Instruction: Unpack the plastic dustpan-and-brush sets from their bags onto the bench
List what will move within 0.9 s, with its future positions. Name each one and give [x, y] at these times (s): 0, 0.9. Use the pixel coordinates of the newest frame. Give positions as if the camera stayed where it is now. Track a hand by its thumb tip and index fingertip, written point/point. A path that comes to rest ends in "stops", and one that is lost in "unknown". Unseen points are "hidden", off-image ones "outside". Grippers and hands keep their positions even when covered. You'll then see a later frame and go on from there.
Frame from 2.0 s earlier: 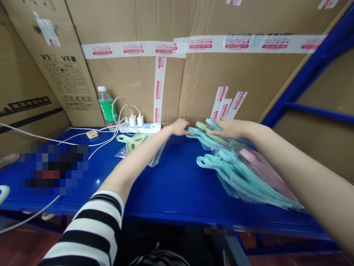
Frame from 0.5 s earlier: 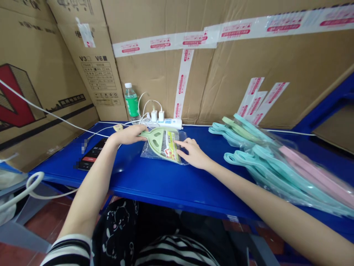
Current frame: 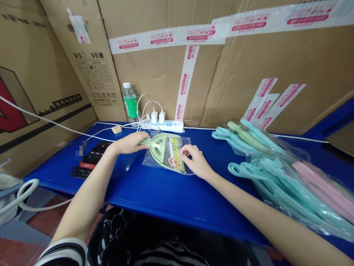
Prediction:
green plastic dustpan: [164, 151] [160, 158]
clear plastic bag: [168, 154] [163, 160]
right hand: [179, 154]/[180, 158] [188, 161]/[170, 155]

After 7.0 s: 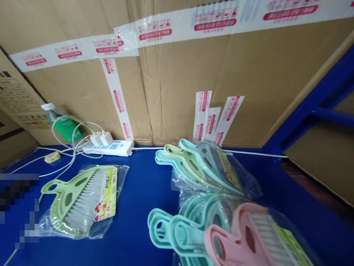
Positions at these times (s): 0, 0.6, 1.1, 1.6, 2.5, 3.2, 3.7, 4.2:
green plastic dustpan: [77, 203] [77, 203] [77, 203] [77, 203] [72, 205] [32, 191] [25, 199] hidden
green hand brush: [82, 199] [82, 199] [82, 199] [82, 199] [77, 201] [38, 188] [31, 196] hidden
clear plastic bag: [83, 205] [83, 205] [83, 205] [83, 205] [75, 209] [39, 195] [29, 204] hidden
yellow paper label: [107, 194] [107, 194] [107, 194] [107, 194] [96, 208] [80, 200] [73, 186] [56, 193]

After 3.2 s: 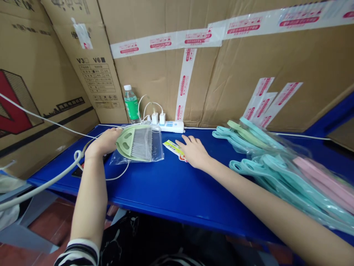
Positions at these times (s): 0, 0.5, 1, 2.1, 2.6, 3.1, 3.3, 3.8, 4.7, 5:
green plastic dustpan: [133, 143] [137, 145] hidden [184, 157] [193, 147] [190, 151] [191, 151] [190, 151] [172, 135] [176, 134]
green hand brush: [135, 142] [138, 144] hidden [184, 155] [194, 144] [189, 150] [190, 149] [190, 152] [199, 147] [200, 147]
clear plastic bag: [139, 146] [142, 148] hidden [187, 158] [161, 130] [138, 151] [132, 148] stops
yellow paper label: [175, 149] [169, 139] [189, 140] stops
left hand: [124, 143]/[127, 139] [126, 143]/[134, 141] unknown
right hand: [184, 155]/[174, 145] [180, 150]/[171, 142] [221, 169]/[206, 162] [194, 156]/[189, 148] [207, 146]/[200, 134] [202, 151]/[196, 140] [201, 151]/[195, 142] [184, 166]/[189, 170] [199, 156]/[199, 160] [198, 158]/[197, 158]

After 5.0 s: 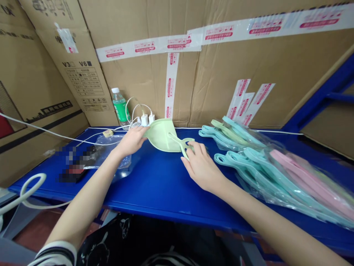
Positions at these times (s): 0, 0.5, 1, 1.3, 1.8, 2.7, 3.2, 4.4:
green plastic dustpan: [163, 135] [180, 131] [179, 132] [182, 133] [186, 132] [189, 132] stops
green hand brush: [185, 146] [187, 151] [188, 148] [184, 151] [196, 166] [194, 161] [190, 160] [200, 168]
yellow paper label: [166, 140] [166, 140] [166, 140] [166, 140] [166, 140] [166, 140] [158, 140] [152, 140]
left hand: [145, 137]/[150, 129] [163, 129]/[169, 124] [161, 129]/[169, 124] [165, 129]/[172, 124] [169, 128]/[176, 123] [167, 133]/[171, 132] [154, 147]/[158, 145] [181, 159]/[183, 149]
right hand: [181, 157]/[182, 157] [177, 163]/[179, 161] [182, 157]/[182, 157] [179, 163]/[178, 161] [187, 179]/[190, 176] [181, 174]/[183, 170] [181, 171]/[184, 171] [251, 170]/[255, 145]

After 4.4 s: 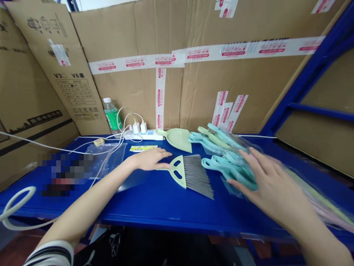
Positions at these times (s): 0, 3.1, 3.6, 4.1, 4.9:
bagged blue dustpan-and-brush set: [227, 137] [227, 137] [227, 137] [227, 137] [239, 137]
left hand: [171, 165]/[173, 156] [267, 165]/[263, 161] [209, 167]/[216, 164] [181, 151]/[185, 151] [221, 132]/[227, 131]

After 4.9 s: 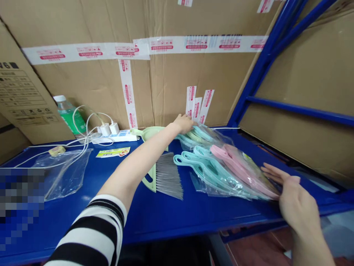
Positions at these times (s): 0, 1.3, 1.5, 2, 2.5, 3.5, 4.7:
bagged blue dustpan-and-brush set: [206, 133] [175, 122] [157, 141] [125, 158] [98, 139] [82, 134] [118, 155]
yellow paper label: hidden [197, 123] [197, 123] hidden hidden [114, 156] hidden
left hand: [190, 129]/[196, 127] [147, 123]/[160, 119] [123, 143]/[140, 137] [90, 163]/[109, 158] [67, 151]/[86, 143] [53, 147]/[70, 140] [90, 161]/[101, 151]
right hand: [285, 170]/[258, 167] [288, 175]/[268, 160] [219, 162]/[206, 153] unknown

